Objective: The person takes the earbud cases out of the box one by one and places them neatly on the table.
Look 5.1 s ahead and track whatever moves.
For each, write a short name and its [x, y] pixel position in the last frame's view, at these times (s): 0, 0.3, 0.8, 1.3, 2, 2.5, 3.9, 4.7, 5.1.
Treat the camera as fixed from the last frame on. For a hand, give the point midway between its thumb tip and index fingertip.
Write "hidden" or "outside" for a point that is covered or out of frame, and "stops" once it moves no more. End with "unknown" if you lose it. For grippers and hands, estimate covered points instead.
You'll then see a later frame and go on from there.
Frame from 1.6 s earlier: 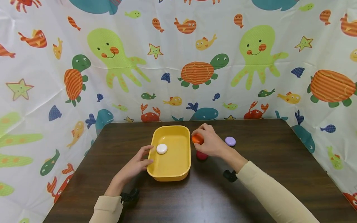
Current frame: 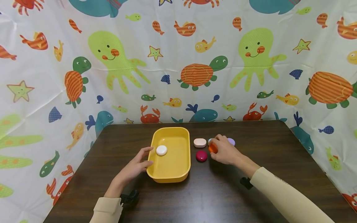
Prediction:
right hand: [199, 149] [199, 151] [201, 154] [201, 155] [201, 152] [199, 149] [179, 141] [168, 140] [163, 140]

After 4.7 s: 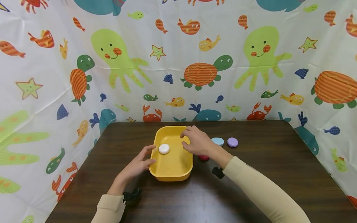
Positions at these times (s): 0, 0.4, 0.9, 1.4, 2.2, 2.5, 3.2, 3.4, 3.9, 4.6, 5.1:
round white earbud case: [164, 149] [164, 149] [164, 149] [164, 149] [164, 149] [164, 150] [165, 155] [167, 156] [168, 158] [170, 156] [172, 152]
right hand: [171, 140] [166, 141] [160, 144] [157, 145] [154, 151] [152, 154] [153, 157] [154, 157] [156, 160] [158, 158] [159, 154]

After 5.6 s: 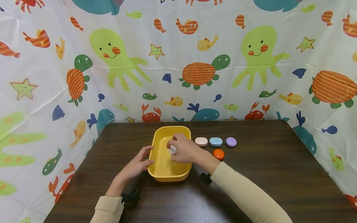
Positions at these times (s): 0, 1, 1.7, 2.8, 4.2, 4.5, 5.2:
round white earbud case: [173, 149] [182, 148] [190, 146] [209, 146] [229, 147] [232, 148] [234, 153]
right hand: [160, 151] [167, 150] [175, 148] [193, 147] [214, 148] [217, 149] [218, 153]

